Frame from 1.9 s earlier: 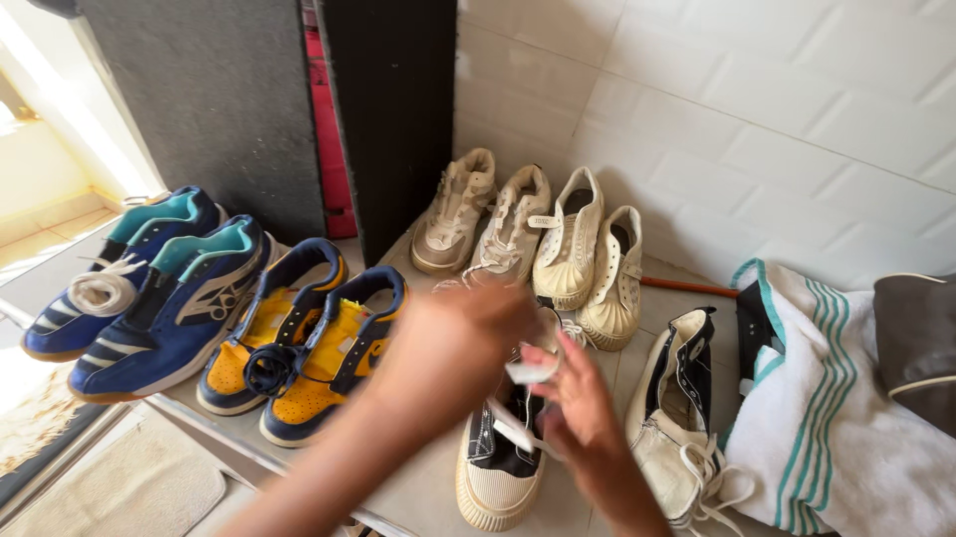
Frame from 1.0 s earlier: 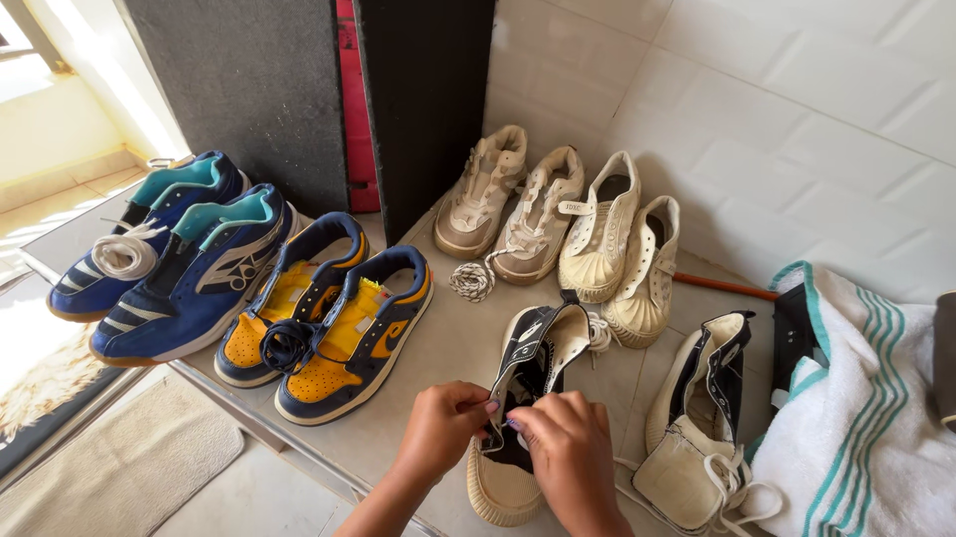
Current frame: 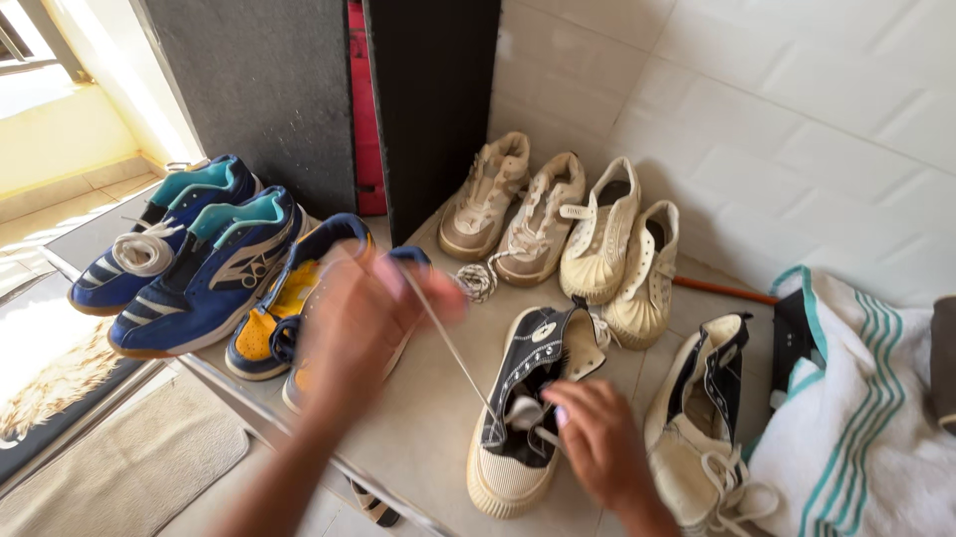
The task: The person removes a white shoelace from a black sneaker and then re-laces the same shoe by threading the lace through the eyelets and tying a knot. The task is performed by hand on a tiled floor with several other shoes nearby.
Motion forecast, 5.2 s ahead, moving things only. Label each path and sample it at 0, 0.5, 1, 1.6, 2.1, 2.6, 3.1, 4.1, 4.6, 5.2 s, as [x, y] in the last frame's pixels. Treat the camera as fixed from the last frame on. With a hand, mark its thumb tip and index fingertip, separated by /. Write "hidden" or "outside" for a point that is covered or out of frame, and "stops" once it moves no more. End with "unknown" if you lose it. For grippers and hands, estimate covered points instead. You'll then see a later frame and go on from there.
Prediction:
black high-top sneaker with cream toe: [526, 415] [520, 420] [523, 404] [559, 425] [559, 425] [559, 425] [559, 425] [529, 390] [516, 390] [522, 392]
white shoelace: [475, 380] [513, 438] [738, 418] [661, 472] [566, 453] [606, 346] [678, 247] [487, 381] [479, 381] [495, 386]
left hand: [376, 287]/[396, 293] [479, 345]/[488, 356] [567, 372]/[563, 379] [667, 466]/[680, 447] [602, 399]/[613, 389] [576, 441]/[581, 435] [549, 392]/[564, 402] [488, 393]/[486, 401] [487, 393]/[486, 399] [486, 396]/[489, 385]
right hand: [560, 416]/[544, 395] [573, 462]/[572, 433] outside [687, 449]/[681, 404] [611, 419]/[606, 400] [675, 251]/[667, 242] outside [516, 407]/[514, 397] [516, 417]/[508, 403] [519, 405]/[519, 387]

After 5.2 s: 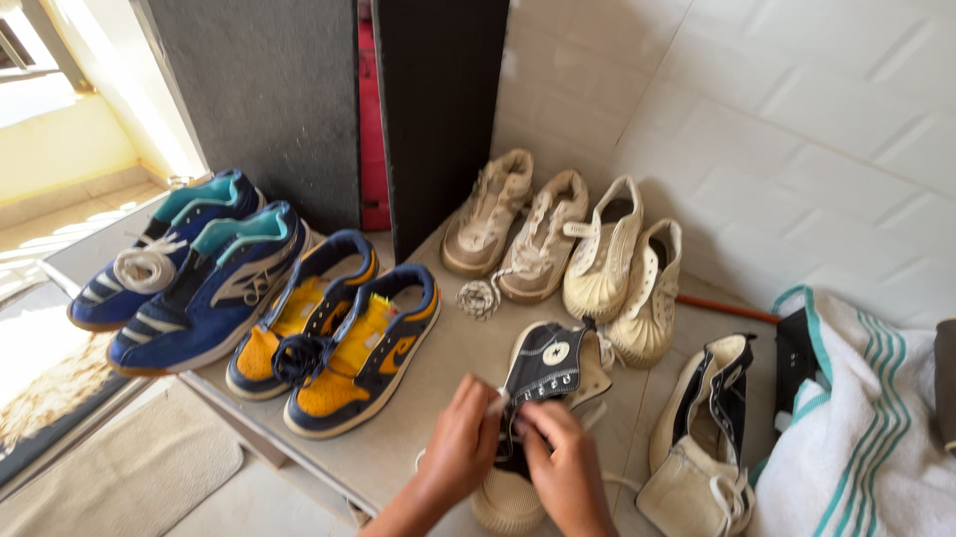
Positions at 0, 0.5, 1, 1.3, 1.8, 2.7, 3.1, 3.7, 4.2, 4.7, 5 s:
black high-top sneaker with cream toe: [530, 415] [533, 418] [540, 430] [540, 430] [540, 430] [552, 412] [554, 412] [553, 424] [546, 433] [540, 432] [547, 425]
white shoelace: [500, 406] [459, 314] [396, 373] [434, 376] [486, 407] [452, 386] [455, 391] [453, 402] stops
left hand: [491, 415]/[494, 405] [348, 119]/[348, 131] [318, 200]/[268, 199] [572, 376]/[588, 337] [543, 398]/[556, 354] [540, 429]/[547, 424] [529, 442]/[547, 426] [534, 445]/[556, 411] [531, 444]/[539, 428] [523, 436]/[526, 431] [533, 428]/[544, 422]
right hand: [524, 425]/[525, 406] [497, 429]/[509, 404] [538, 408]/[541, 381] [541, 409]/[531, 411] [579, 403]/[577, 405] [570, 414]/[570, 435] [568, 420]/[563, 441] [549, 447]/[557, 437] [538, 449]/[544, 436] [540, 424]/[550, 441] [559, 427]/[560, 444]

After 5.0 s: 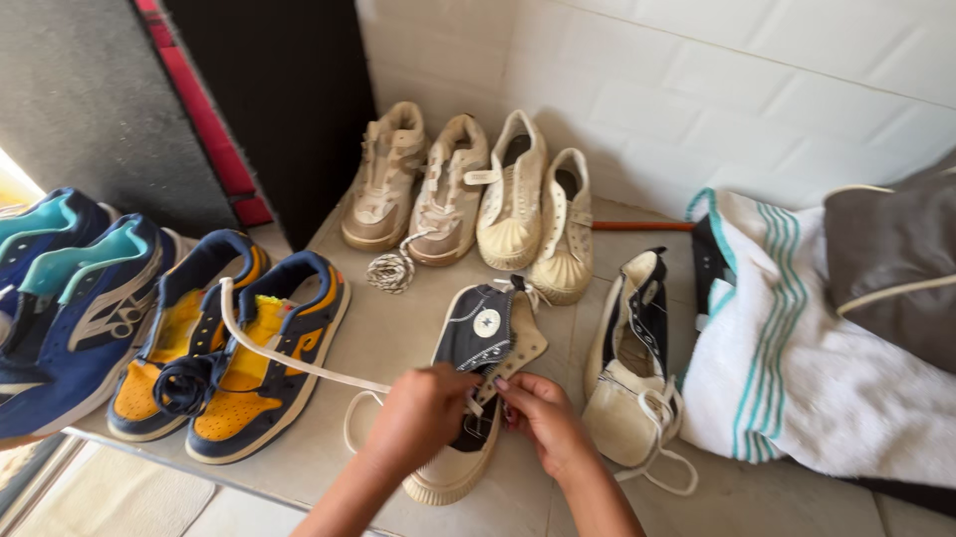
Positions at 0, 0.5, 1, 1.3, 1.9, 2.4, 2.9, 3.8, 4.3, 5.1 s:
black high-top sneaker with cream toe: [472, 388] [470, 374] [492, 359] [503, 359] [487, 397] [451, 398] [445, 393] [434, 389] [440, 391] [426, 399]
white shoelace: [373, 388] [377, 380] [393, 376] [394, 375] [379, 377] [457, 408] [448, 404] [430, 397] [353, 423] [388, 406]
left hand: [465, 393]/[476, 385] [468, 384]/[470, 384] [483, 379]/[482, 380] [496, 377]/[488, 390] [472, 378]/[455, 369] [432, 358]/[423, 376] [434, 358]/[426, 372] [426, 356]/[433, 367] [428, 377]/[428, 375] [325, 340]/[359, 351]
right hand: [498, 383]/[503, 399] [501, 376]/[497, 390] [509, 372]/[502, 386] [510, 375]/[500, 386] [489, 418]/[493, 402] [619, 370]/[624, 358] unknown

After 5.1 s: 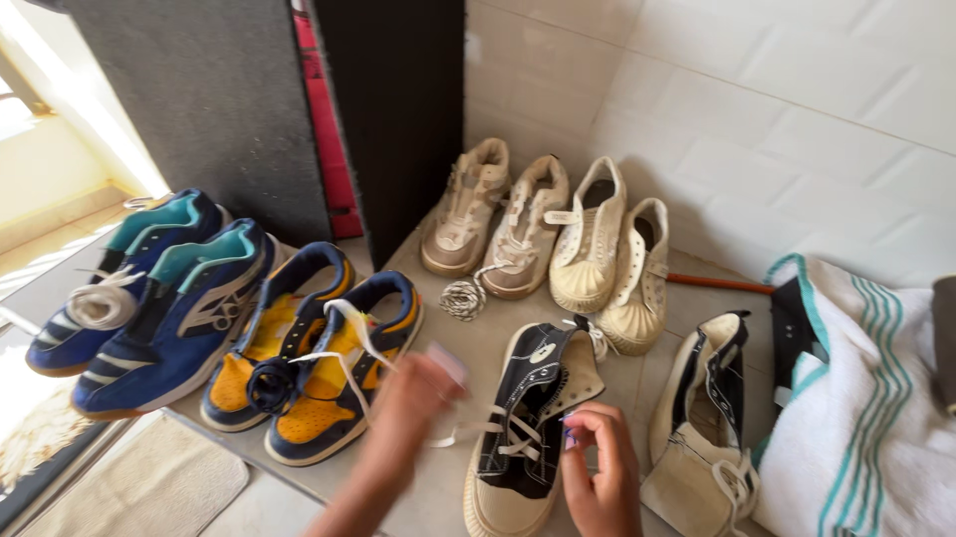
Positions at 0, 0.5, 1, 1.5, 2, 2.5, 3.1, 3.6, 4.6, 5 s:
white shoelace: [463, 430] [523, 419] [474, 345] [494, 340] [502, 460] [505, 456] [524, 447] [530, 443] [563, 421] [542, 438]
left hand: [413, 355]/[440, 370] [491, 337]/[512, 328] [433, 199]/[440, 183] [473, 246]/[476, 233] [470, 368]/[488, 352] [515, 390]/[495, 330] [515, 416]/[534, 403] [522, 438]/[537, 427] [501, 390]/[492, 366] [495, 371]/[504, 385]
right hand: [571, 441]/[571, 421] [508, 412]/[512, 365] [448, 445]/[426, 368] [523, 421]/[498, 432] [529, 431]/[538, 404] [514, 403]/[532, 391] [595, 397]/[589, 415] [575, 412]/[570, 432] [776, 396]/[760, 396] [654, 382]/[650, 377]

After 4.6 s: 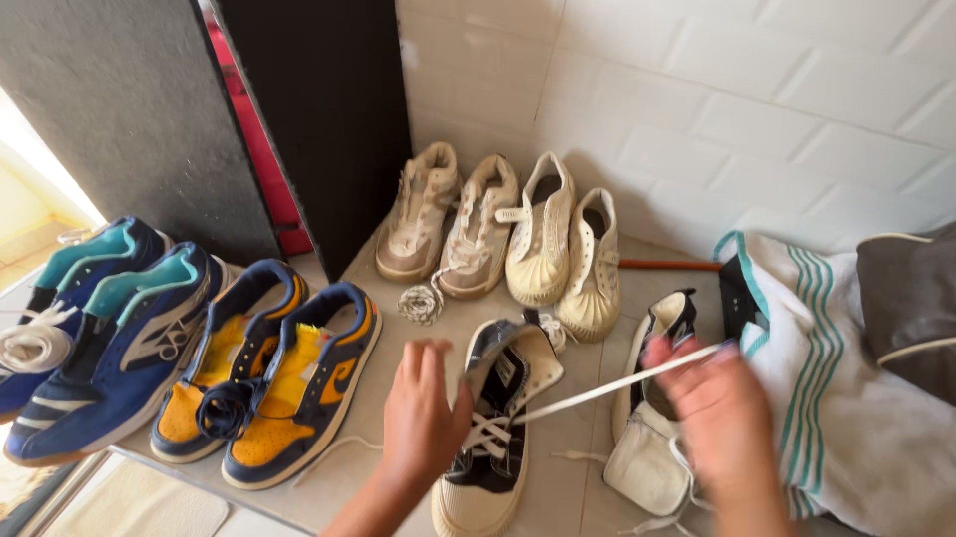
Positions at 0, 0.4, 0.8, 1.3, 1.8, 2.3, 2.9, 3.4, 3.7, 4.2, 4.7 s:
white shoelace: [530, 415] [506, 432] [478, 434] [480, 429] [487, 436] [456, 392] [484, 418] [411, 382] [445, 366] [457, 362] [477, 395]
left hand: [463, 390]/[452, 368] [459, 373]/[471, 386] [461, 377]/[471, 387] [469, 402]/[477, 390] [483, 405]/[476, 405] [313, 212]/[319, 225] [427, 419]/[430, 405] [367, 375]/[368, 360] [435, 385]/[433, 376] [415, 379]/[429, 327] [437, 319]/[442, 264]
right hand: [723, 366]/[708, 368] [606, 365]/[602, 361] [487, 401]/[484, 391] [489, 408]/[496, 397] [498, 406]/[510, 391] [567, 394]/[575, 383] [543, 392]/[553, 396] [441, 407]/[441, 390] [453, 382]/[447, 358] [459, 359]/[460, 292] [447, 301]/[439, 224]

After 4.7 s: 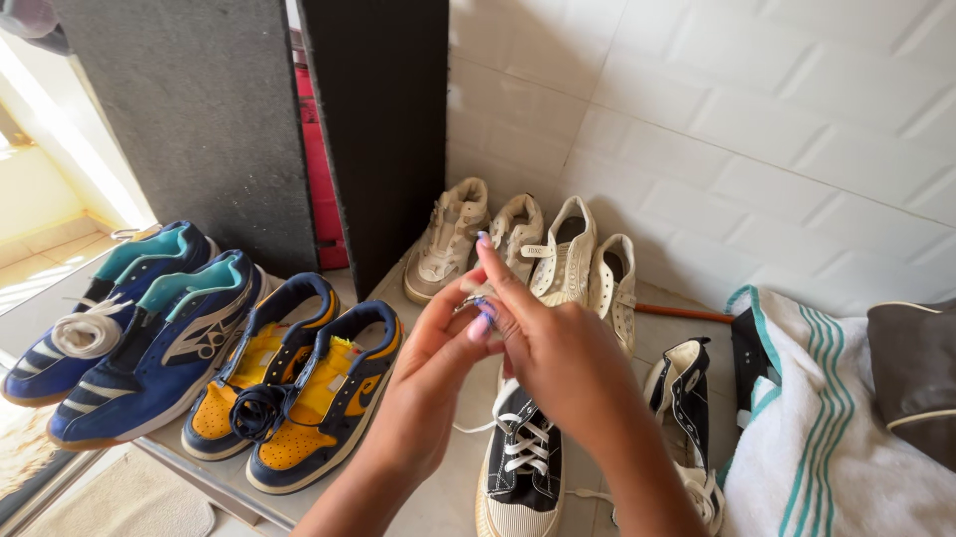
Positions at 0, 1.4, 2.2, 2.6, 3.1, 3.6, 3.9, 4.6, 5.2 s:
white shoelace: [511, 410] [532, 445] [537, 449] [546, 434] [566, 416] [522, 442] [516, 440] [518, 436] [505, 421]
left hand: [481, 334]/[484, 283] [515, 425]/[537, 403] [525, 430]/[528, 431] [543, 428]/[530, 427] [505, 376]/[486, 344] [492, 376]/[496, 380] [491, 381]/[492, 386] [496, 403]/[495, 399] [427, 374]/[415, 372]
right hand: [489, 318]/[485, 247] [577, 401]/[589, 396] [555, 421]/[555, 420] [564, 419]/[565, 426] [897, 366]/[882, 387] [539, 391]/[526, 388] [527, 407]/[514, 397] [539, 404]/[538, 380] [550, 396]/[554, 393]

